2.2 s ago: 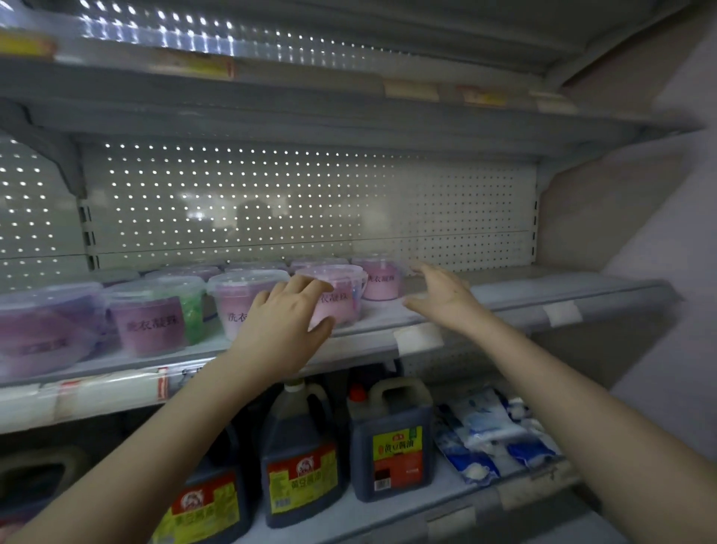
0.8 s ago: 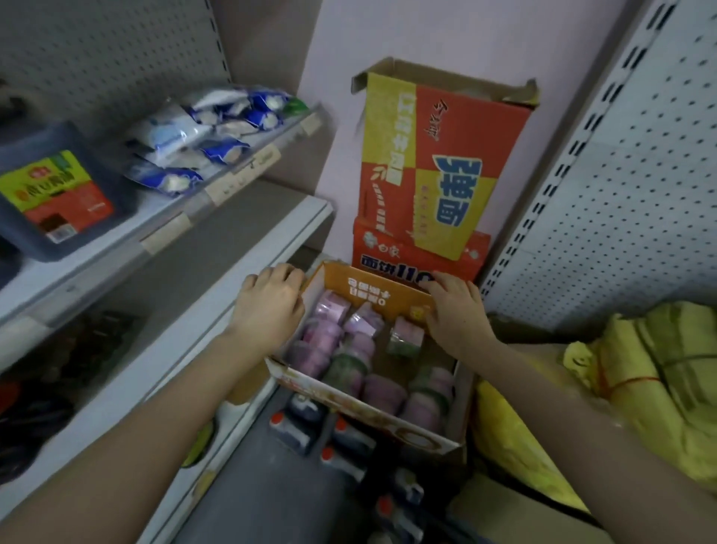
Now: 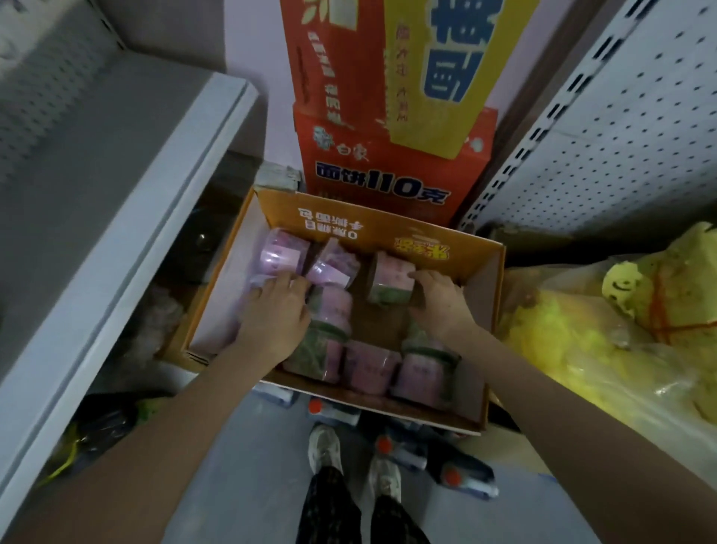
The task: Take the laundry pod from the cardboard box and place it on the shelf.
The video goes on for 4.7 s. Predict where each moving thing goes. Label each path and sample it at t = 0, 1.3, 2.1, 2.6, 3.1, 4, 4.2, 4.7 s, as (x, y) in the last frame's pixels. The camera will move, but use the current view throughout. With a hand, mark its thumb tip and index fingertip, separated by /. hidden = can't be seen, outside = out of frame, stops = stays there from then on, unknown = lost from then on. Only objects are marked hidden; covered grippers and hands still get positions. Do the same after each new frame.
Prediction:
pink-labelled tub of green laundry pods: (392, 279) (386, 279) (413, 285) (424, 261) (449, 216) hidden hidden hidden
pink-labelled tub of green laundry pods: (329, 307) (329, 307) (327, 318) (335, 241) (268, 200) hidden hidden hidden
left hand: (312, 299)/(308, 288) (311, 303)/(344, 287) (319, 299)/(346, 301) (344, 289)/(313, 217) (319, 263)/(210, 171) unknown
right hand: (414, 304)/(409, 272) (383, 303)/(405, 262) (402, 316)/(433, 273) (406, 299)/(451, 247) (414, 272)/(481, 186) unknown

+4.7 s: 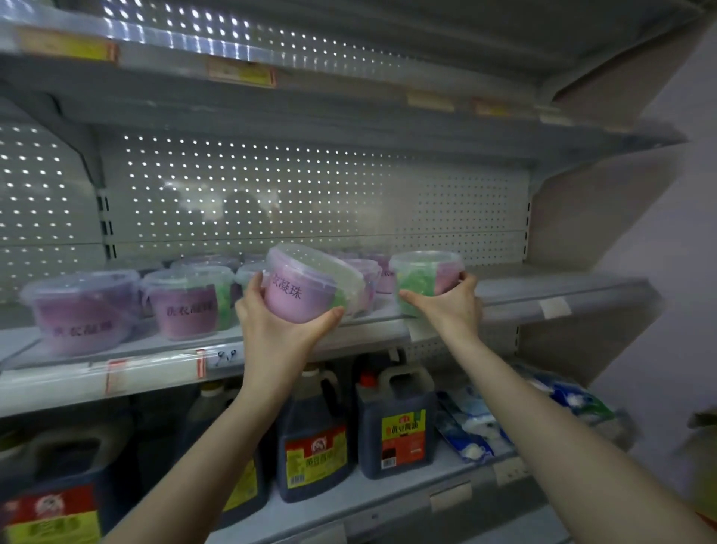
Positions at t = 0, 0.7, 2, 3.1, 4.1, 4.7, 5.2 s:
pink-labelled tub of green laundry pods: (427, 280) (411, 280) (413, 280) stops
pink-labelled tub of green laundry pods: (311, 285) (327, 270) (321, 287) (395, 268) (492, 251) (483, 257) (459, 270)
left hand: (342, 311)/(271, 267) (359, 292)/(292, 263) (350, 315)/(290, 274) (426, 271)/(370, 263) (413, 268)/(421, 257) (442, 271)/(443, 253) (379, 273)/(400, 259)
right hand: (399, 289)/(454, 277) (401, 293)/(429, 276) (398, 292)/(433, 282) (430, 310)/(433, 278) (483, 274)/(508, 249) (476, 276)/(496, 254) (457, 287)/(473, 265)

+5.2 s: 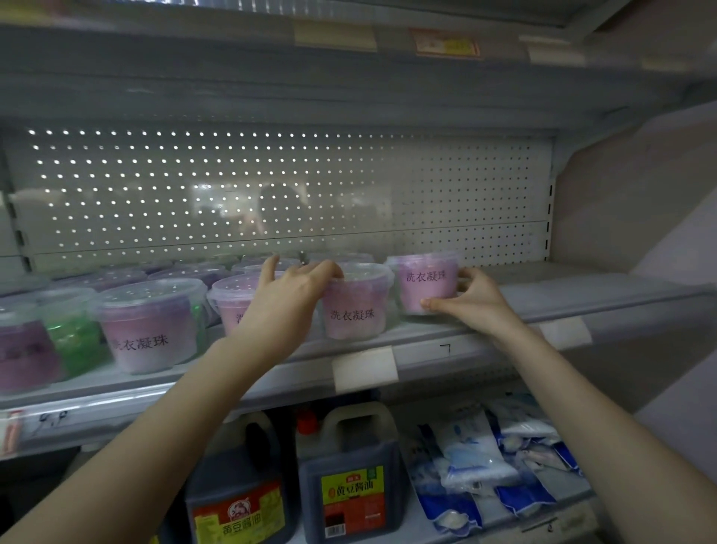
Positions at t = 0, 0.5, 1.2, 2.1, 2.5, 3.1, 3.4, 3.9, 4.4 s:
pink-labelled tub of green laundry pods: (426, 283) (423, 288) (392, 271) (378, 259) (386, 259) hidden hidden hidden hidden
left hand: (299, 293)/(331, 273) (343, 283)/(349, 261) (345, 252)/(349, 243) (363, 260)/(352, 269) (360, 282)/(351, 270) (318, 366)/(331, 334) (310, 458)/(327, 427) outside outside
right hand: (420, 307)/(450, 274) (412, 297)/(451, 256) (388, 272)/(414, 253) (380, 265)/(397, 254) (397, 261)/(405, 260) (430, 333)/(435, 297) (483, 460)/(482, 398) outside unknown

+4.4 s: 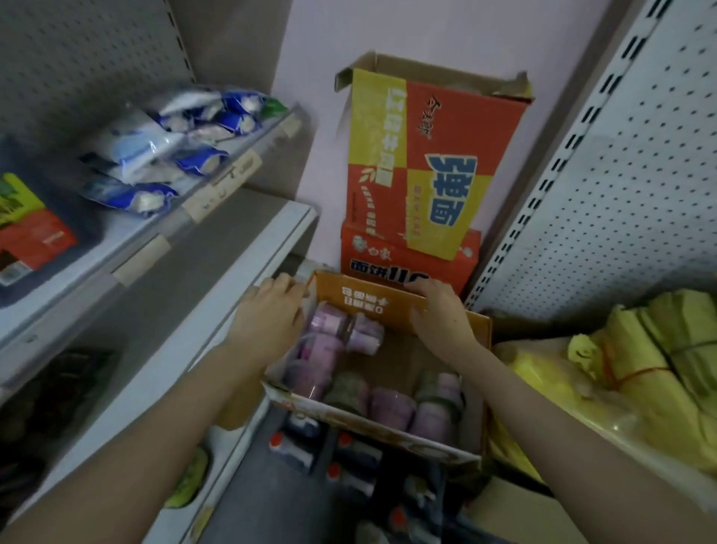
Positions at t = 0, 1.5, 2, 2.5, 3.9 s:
pink-labelled tub of purple laundry pods: (364, 334) (357, 330) (369, 326) (382, 315) outside
pink-labelled tub of pink laundry pods: (320, 350) (324, 350) (325, 350) (334, 343) hidden
left hand: (304, 303)/(306, 288) (329, 358)/(310, 335) (344, 351)/(308, 331) (349, 344)/(316, 322) unknown
right hand: (417, 305)/(408, 284) (357, 349)/(366, 312) (365, 347)/(381, 315) (374, 336)/(395, 303) outside

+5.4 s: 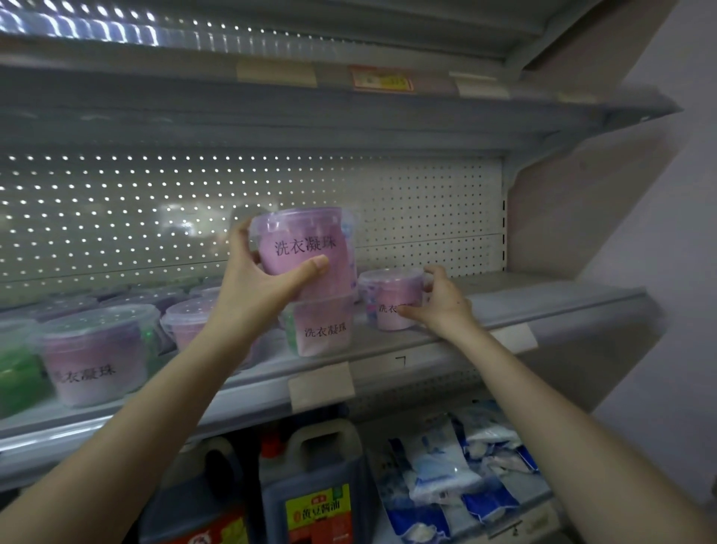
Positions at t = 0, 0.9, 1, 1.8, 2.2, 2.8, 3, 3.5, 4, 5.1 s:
pink-labelled tub of purple laundry pods: (393, 297) (375, 294) (371, 293) (366, 290) (362, 286) (353, 277) (350, 274) (350, 274) (350, 274) hidden
pink-labelled tub of pink laundry pods: (305, 251) (306, 261) (307, 260) (303, 262) (334, 267) (410, 315) (418, 317) (391, 305) (386, 304) (360, 337)
left hand: (325, 261)/(274, 218) (331, 271)/(273, 216) (333, 272)/(275, 215) (319, 274)/(267, 213) (358, 281)/(296, 215) (441, 344)/(377, 268) (432, 340)/(378, 269) (320, 298)/(317, 276) (316, 313)/(316, 293) outside
right hand: (392, 310)/(424, 270) (372, 305)/(397, 270) (369, 305)/(394, 271) (365, 298)/(387, 272) (400, 288)/(409, 269) (424, 367)/(433, 264) (432, 370)/(439, 282) (400, 331)/(410, 272) (394, 332)/(418, 261) outside

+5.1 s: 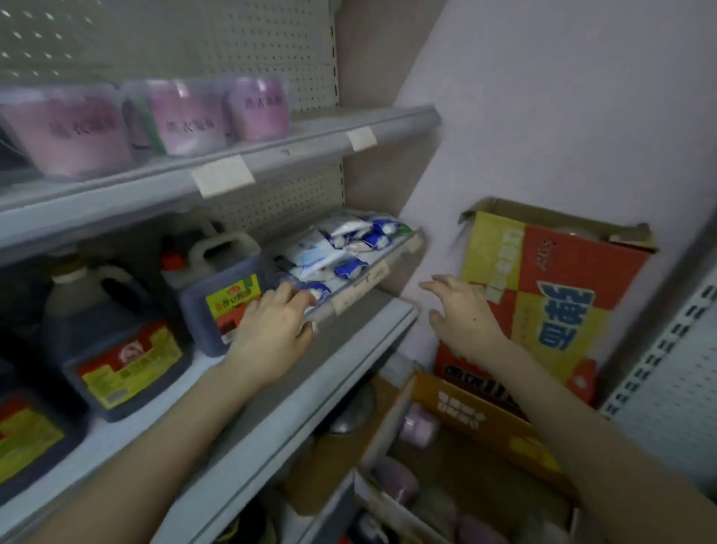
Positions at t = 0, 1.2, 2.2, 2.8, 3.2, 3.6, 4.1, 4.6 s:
pink-labelled tub of green laundry pods: hidden (539, 521) outside (510, 478) (492, 457) (487, 458) (496, 455) (466, 356)
pink-labelled tub of multicoloured laundry pods: (418, 426) (418, 426) (418, 426) (418, 426) (418, 426) (416, 424) (430, 414) (396, 348)
left hand: (311, 321)/(313, 301) (454, 475)/(457, 465) (464, 482)/(468, 471) (444, 459)/(444, 451) (430, 442)/(426, 437) (432, 418)/(412, 436) (445, 418)/(419, 420) (415, 349)/(385, 349)
right hand: (434, 309)/(421, 281) (550, 530)/(544, 504) (555, 541)/(519, 515) (512, 504)/(523, 468) (482, 474)/(509, 461) (476, 474)/(506, 464) (485, 471)/(515, 462) (453, 375)/(481, 359)

